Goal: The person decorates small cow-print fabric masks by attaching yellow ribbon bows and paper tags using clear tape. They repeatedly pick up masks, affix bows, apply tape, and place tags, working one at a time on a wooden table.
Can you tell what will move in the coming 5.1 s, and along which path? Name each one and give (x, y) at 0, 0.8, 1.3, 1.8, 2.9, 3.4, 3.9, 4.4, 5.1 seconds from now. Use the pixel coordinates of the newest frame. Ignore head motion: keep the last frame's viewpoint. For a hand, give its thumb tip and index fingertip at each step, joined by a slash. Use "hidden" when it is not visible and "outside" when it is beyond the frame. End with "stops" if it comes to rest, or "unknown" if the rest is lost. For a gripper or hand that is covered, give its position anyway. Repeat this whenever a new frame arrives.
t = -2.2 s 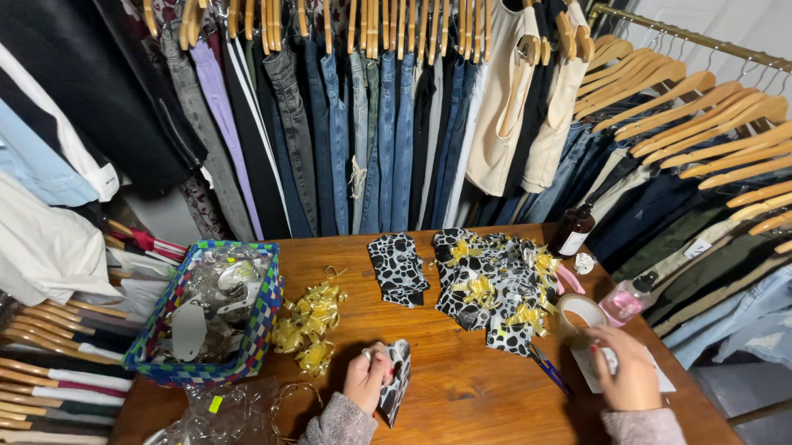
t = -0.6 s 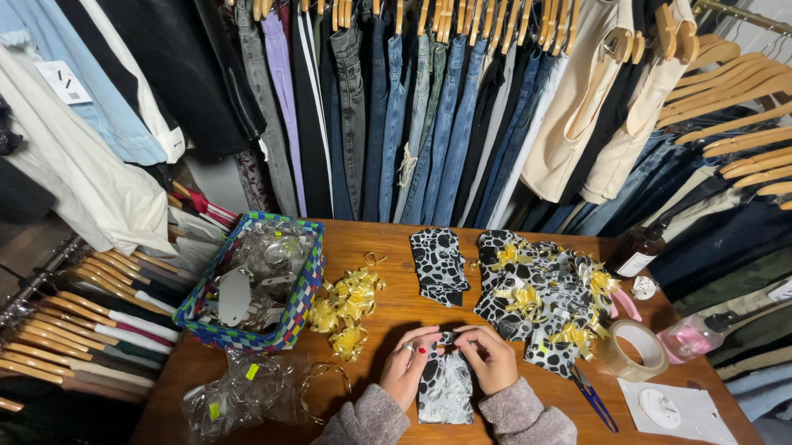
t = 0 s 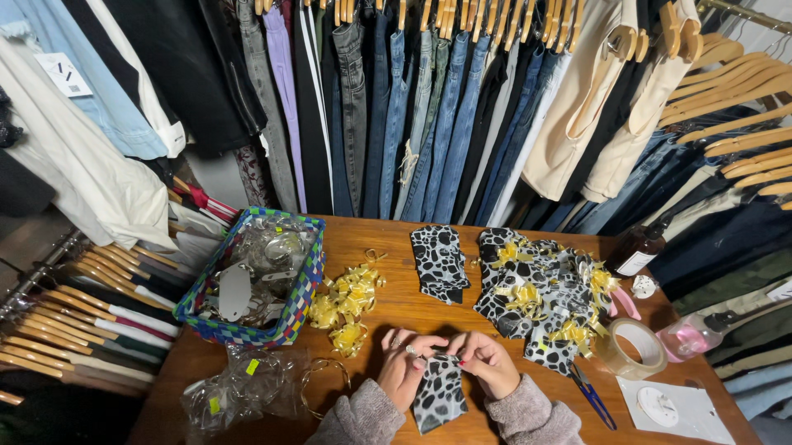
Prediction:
cow-print pouch: (438, 393) (445, 407) (451, 397) (446, 338) (461, 325) (460, 325) (459, 324) (458, 324) (450, 328)
white and kraft paper tag: (234, 292) (234, 292) (234, 292) (234, 292) (234, 292) (237, 303) (232, 251) (429, 237) (470, 298)
left hand: (416, 360)/(447, 342) (428, 375)/(442, 353) (436, 382)/(441, 342) (474, 405)/(435, 320) (462, 356)/(443, 296) (233, 357)/(209, 323) (327, 363)/(317, 329) (469, 354)/(434, 297) (470, 351)/(426, 300)
right hand: (458, 362)/(466, 360) (447, 388)/(463, 382) (455, 399)/(467, 383) (451, 316)/(449, 321) (473, 285)/(462, 278) (238, 297)/(247, 296) (250, 239)/(249, 237) (450, 247)/(447, 206) (487, 296)/(478, 271)

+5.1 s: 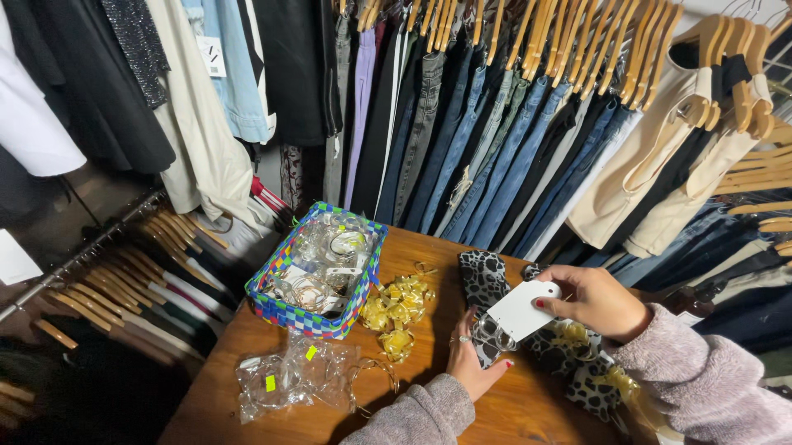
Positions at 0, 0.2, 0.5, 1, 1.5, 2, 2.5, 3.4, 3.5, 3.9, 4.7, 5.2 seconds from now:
cow-print pouch: (491, 339) (495, 340) (493, 342) (490, 339) (494, 336) (499, 356) (495, 358) (497, 359) (498, 358) (486, 355) (488, 340) (508, 340)
white and kraft paper tag: (523, 309) (521, 311) (517, 319) (498, 320) (503, 317) (519, 317) (516, 317) (516, 328) (513, 332) (498, 338) (490, 330) (510, 315)
left hand: (508, 364)/(471, 308) (509, 364)/(472, 312) (509, 364)/(473, 311) (509, 363)/(471, 312) (501, 356)/(477, 303) (497, 342)/(483, 357) (488, 333)/(471, 359) (486, 330)/(474, 355) (486, 330)/(489, 348) (478, 323)/(492, 326) (469, 324)/(485, 296) (431, 303)/(463, 281)
right hand: (540, 310)/(532, 287) (536, 313)/(528, 293) (531, 320)/(523, 301) (507, 320)/(509, 302) (508, 319)/(507, 311) (524, 302)/(518, 298) (520, 296)/(520, 293) (519, 307)/(517, 303) (511, 314)/(505, 312) (511, 325)/(504, 324) (520, 344)/(520, 341) (534, 342)/(535, 346)

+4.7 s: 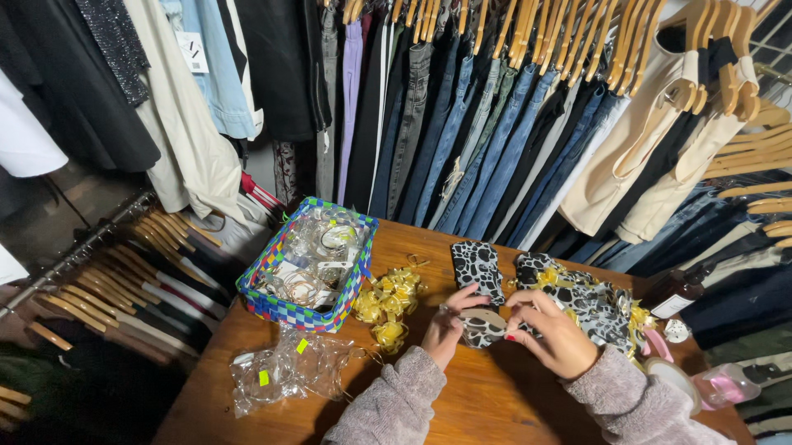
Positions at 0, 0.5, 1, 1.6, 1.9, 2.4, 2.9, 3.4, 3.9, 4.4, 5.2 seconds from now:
cow-print pouch: (480, 330) (499, 330) (498, 368) (484, 370) (479, 380) (475, 382) (501, 350) (510, 375) (495, 380) (505, 364) (505, 364)
white and kraft paper tag: (481, 320) (501, 304) (487, 325) (481, 319) (485, 347) (476, 365) hidden hidden hidden hidden hidden
left hand: (460, 315)/(476, 287) (422, 295)/(454, 272) (473, 326)/(495, 316) (491, 332)/(470, 340) (492, 338)/(479, 339) (486, 335)/(470, 354) (466, 334)/(501, 360) (493, 344)/(512, 367) (486, 342)/(496, 345) (474, 326)/(468, 325) (479, 360)/(464, 323)
right hand: (512, 333)/(512, 330) (526, 330)/(527, 334) (514, 332)/(516, 336) (507, 334)/(508, 335) (486, 338)/(486, 337) (505, 388)/(502, 370) (509, 346)/(503, 335) (518, 340)/(511, 337) (450, 306)/(440, 306) (465, 282)/(459, 276) (534, 344)/(521, 338)

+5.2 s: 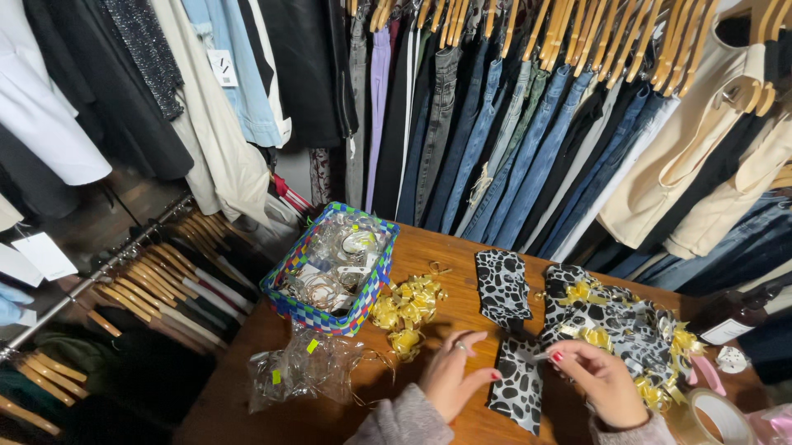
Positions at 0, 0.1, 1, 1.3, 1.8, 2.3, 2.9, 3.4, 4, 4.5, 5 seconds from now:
yellow ribbon bow: (405, 342) (412, 343) (488, 353) (500, 363) (496, 362) (523, 369) (506, 383) (520, 415) (518, 429) (556, 390) (550, 390)
small piece of clear tape: (540, 357) (548, 363) (510, 362) (517, 366) hidden hidden hidden hidden hidden hidden hidden
left hand: (499, 374)/(487, 334) (423, 368)/(444, 345) (478, 358)/(482, 345) (488, 367)/(489, 360) (491, 373)/(484, 370) (508, 385)/(497, 345) (510, 394)/(488, 338) (507, 422)/(527, 363) (510, 427)/(535, 380) (517, 391)/(489, 336) (521, 369)/(520, 355)
right hand: (562, 362)/(548, 354) (572, 371)/(558, 360) (529, 374)/(518, 361) (522, 376)/(526, 374) (508, 380)/(504, 366) (527, 381)/(523, 366) (505, 411)/(501, 388) (514, 430)/(534, 376) (517, 432)/(525, 439) (562, 396)/(556, 390) (552, 390)/(547, 379)

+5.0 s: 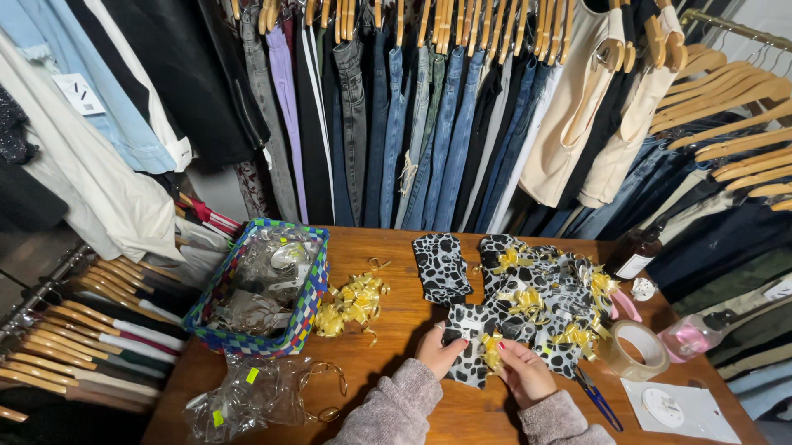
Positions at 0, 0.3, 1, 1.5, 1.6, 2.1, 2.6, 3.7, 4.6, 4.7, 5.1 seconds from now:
cow-print pouch: (468, 346) (471, 348) (470, 356) (489, 369) (499, 368) (567, 348) (566, 364) stops
yellow ribbon bow: (493, 352) (487, 351) (483, 356) (501, 375) (511, 371) (582, 342) hidden hidden hidden hidden hidden
left hand: (465, 340)/(463, 327) (463, 341)/(466, 344) (476, 347)/(456, 352) (494, 365)/(483, 356) (503, 384)/(486, 353) (496, 370)/(486, 335) (485, 355)/(491, 349) (493, 379)/(490, 382) (493, 375)/(489, 379) (492, 374)/(490, 378) (486, 359)/(489, 370)
right hand: (497, 352)/(491, 343) (494, 346)/(488, 345) (486, 353)/(503, 331) (499, 364)/(498, 351) (511, 361)/(508, 351) (585, 333)/(586, 309) (552, 299)/(550, 286) (433, 286)/(431, 285) (438, 285)/(431, 281) (436, 282)/(432, 280) (452, 258)/(452, 256)

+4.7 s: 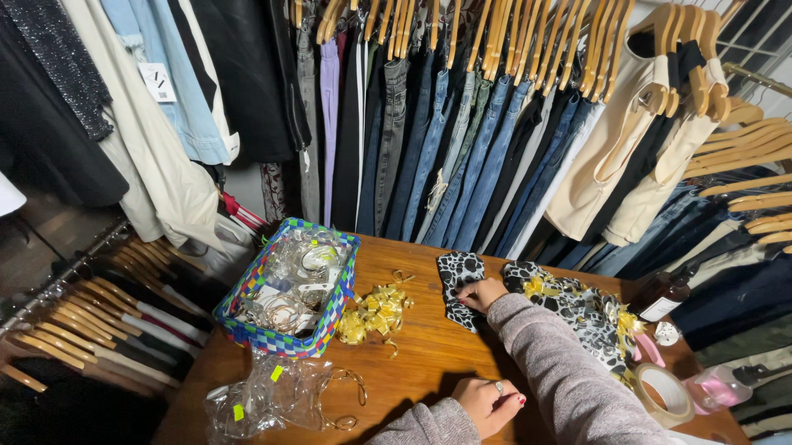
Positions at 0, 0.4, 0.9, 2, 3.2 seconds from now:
cow-print pouch: (462, 288) (472, 287) (490, 342) (494, 416) (494, 422)
left hand: (522, 399)/(518, 403) (515, 383)/(517, 395) (463, 328)/(472, 320) (485, 374)/(493, 366) (484, 369)/(487, 374)
right hand: (460, 301)/(457, 299) (480, 279)/(481, 276) (517, 361)/(517, 355) (509, 380)/(508, 366) (503, 381)/(501, 373)

